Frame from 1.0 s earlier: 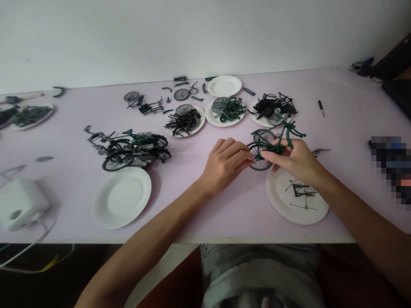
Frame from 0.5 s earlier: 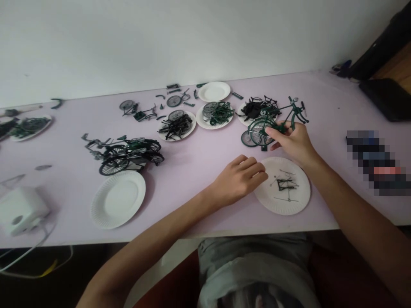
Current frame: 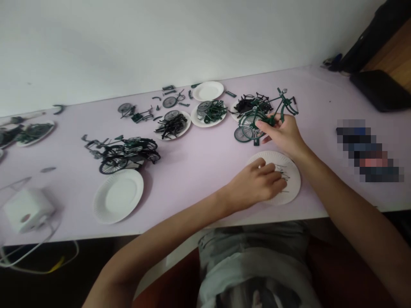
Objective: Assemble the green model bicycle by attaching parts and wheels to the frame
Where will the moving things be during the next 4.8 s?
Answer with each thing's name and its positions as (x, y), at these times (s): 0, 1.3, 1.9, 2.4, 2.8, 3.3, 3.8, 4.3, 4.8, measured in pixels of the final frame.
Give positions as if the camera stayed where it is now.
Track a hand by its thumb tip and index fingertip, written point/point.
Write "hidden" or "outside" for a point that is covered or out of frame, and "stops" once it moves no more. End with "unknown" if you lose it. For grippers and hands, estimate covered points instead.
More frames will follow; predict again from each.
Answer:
green model bicycle frame with rear wheel: (268, 116) (266, 120) (265, 121) (265, 121) (264, 122) (264, 122) (258, 127) (254, 130) (254, 131)
thin silver axle pin: hidden hidden hidden hidden hidden (254, 161) (237, 133) (240, 135) (240, 137)
left hand: (277, 181)/(274, 185) (273, 169)/(270, 173) (267, 166)/(263, 168) (264, 164)/(260, 170) (262, 168)/(262, 173) (250, 160)/(253, 162) (237, 135)/(237, 133) (238, 136)/(239, 136) (238, 136)/(239, 138)
right hand: (255, 123)/(263, 123) (253, 125)/(262, 127) (252, 125)/(261, 128) (252, 126)/(262, 129) (250, 128)/(260, 130) (251, 127)/(259, 129) (245, 129)/(251, 130) (243, 133)/(247, 133) (241, 135)/(243, 133)

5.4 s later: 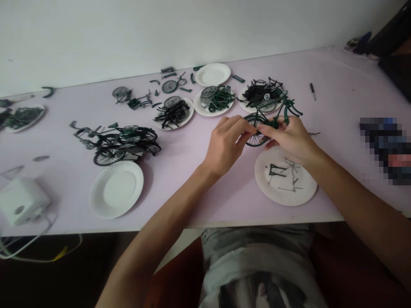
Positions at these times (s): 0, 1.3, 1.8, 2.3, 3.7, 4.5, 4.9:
green model bicycle frame with rear wheel: (272, 122) (269, 117) (276, 113) (278, 109) (274, 115) stops
left hand: (253, 129)/(253, 136) (265, 141)/(251, 108) (255, 126)/(249, 126) (254, 126)/(249, 127) (269, 143)/(261, 121) (256, 128)/(253, 125) (255, 127)/(250, 127)
right hand: (255, 126)/(259, 127) (260, 119)/(263, 119) (264, 119)/(267, 116) (267, 121)/(269, 116) (260, 129)/(261, 122) (264, 123)/(267, 118) (264, 122)/(265, 118)

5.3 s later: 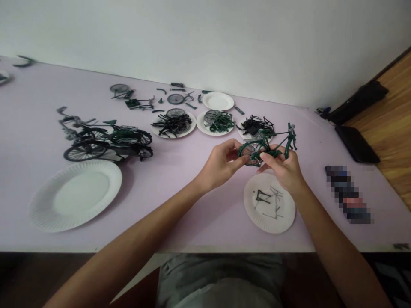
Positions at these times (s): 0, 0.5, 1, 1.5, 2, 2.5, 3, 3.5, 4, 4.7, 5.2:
green model bicycle frame with rear wheel: (267, 149) (268, 150) (269, 150) (270, 149) (271, 148) (269, 148) (267, 149) (274, 147) (274, 148) (277, 144) (278, 145)
left hand: (254, 157)/(244, 157) (256, 161)/(247, 155) (255, 161)/(248, 156) (254, 159)/(249, 154) (256, 155)/(245, 154) (265, 168)/(252, 146) (263, 167)/(250, 144) (256, 161)/(244, 156) (260, 168)/(249, 152) (267, 168)/(260, 161) (259, 154)/(249, 158)
right hand: (260, 155)/(259, 152) (259, 154)/(259, 152) (259, 154)/(261, 151) (261, 156)/(262, 151) (261, 155)/(263, 152) (257, 157)/(261, 150) (256, 155)/(259, 151) (264, 149)/(265, 149) (262, 151)/(265, 150) (269, 148)/(269, 145) (267, 148)/(268, 148)

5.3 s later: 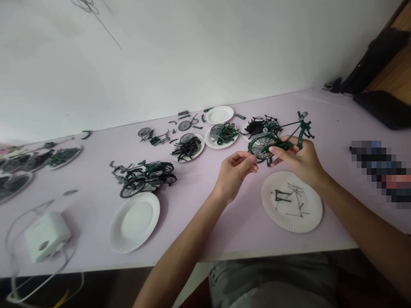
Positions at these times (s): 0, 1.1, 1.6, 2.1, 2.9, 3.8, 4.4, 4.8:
green model bicycle frame with rear wheel: (279, 142) (277, 145) (275, 145) (274, 147) (274, 147) (283, 150) (271, 153) (251, 139)
thin silver axle pin: hidden hidden hidden hidden hidden (269, 171) (262, 171) (259, 167)
left hand: (260, 156)/(254, 161) (254, 154)/(245, 150) (257, 157)/(249, 149) (255, 155)/(248, 151) (256, 157)/(248, 155) (265, 167)/(257, 166) (256, 169)/(258, 159) (243, 157)/(243, 152)
right hand: (268, 148)/(271, 147) (265, 152)/(270, 150) (265, 153)/(270, 149) (264, 153)/(269, 150) (265, 154)/(269, 151) (270, 163)/(272, 152) (263, 163)/(267, 150) (268, 154)/(272, 151)

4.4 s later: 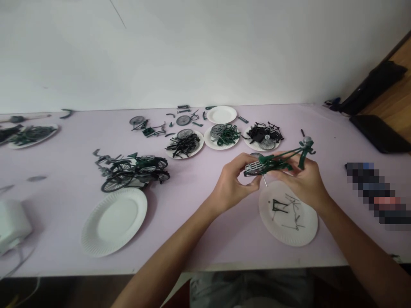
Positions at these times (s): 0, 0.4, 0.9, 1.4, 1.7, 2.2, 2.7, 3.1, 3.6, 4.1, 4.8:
green model bicycle frame with rear wheel: (276, 163) (256, 146) (264, 151) (262, 149) (279, 161) (291, 160) (290, 158) (282, 160) (278, 159) stops
thin silver axle pin: (265, 181) (261, 176) (257, 170) (260, 169) (270, 180) (282, 181) (281, 178) (272, 177) hidden hidden hidden
left hand: (259, 177)/(262, 167) (246, 163)/(247, 159) (252, 166)/(254, 160) (255, 166)/(253, 161) (268, 177)/(267, 168) (269, 175)/(256, 179) (280, 189)/(265, 162) (279, 185)/(269, 162) (277, 179)/(267, 164) (270, 171)/(262, 166) (278, 177)/(264, 164)
right hand: (266, 172)/(271, 159) (272, 164)/(276, 161) (262, 174)/(258, 179) (265, 167)/(262, 169) (268, 170)/(271, 160) (277, 172)/(280, 159) (276, 172)/(281, 159) (269, 172)/(274, 160) (265, 171)/(268, 163) (270, 160)/(267, 164) (269, 164)/(265, 160)

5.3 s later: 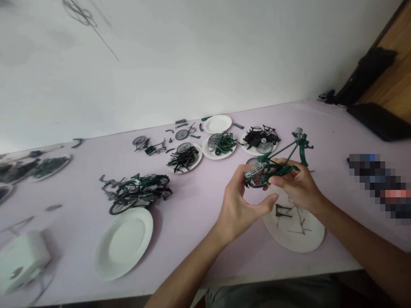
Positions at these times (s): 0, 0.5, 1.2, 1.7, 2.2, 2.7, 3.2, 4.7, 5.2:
green model bicycle frame with rear wheel: (275, 167) (283, 165) (280, 163) (275, 166) (276, 163) (282, 161) (281, 162) (278, 162) (276, 164)
thin silver axle pin: hidden (279, 191) (278, 186) (272, 185) (274, 183) (279, 184) (279, 185) (278, 182) (275, 184)
left hand: (278, 195)/(265, 174) (265, 186)/(257, 190) (283, 200)/(262, 172) (273, 194)/(265, 175) (277, 190)/(261, 174) (262, 180)/(255, 187) (262, 182)/(254, 189) (262, 179)/(253, 183) (279, 192)/(255, 167)
right hand: (266, 181)/(272, 168) (277, 182)/(279, 172) (274, 175)/(274, 170) (269, 178)/(270, 173) (273, 172)/(271, 167) (275, 172)/(278, 171) (274, 174)/(275, 170) (272, 171)/(274, 169) (270, 173)/(271, 168)

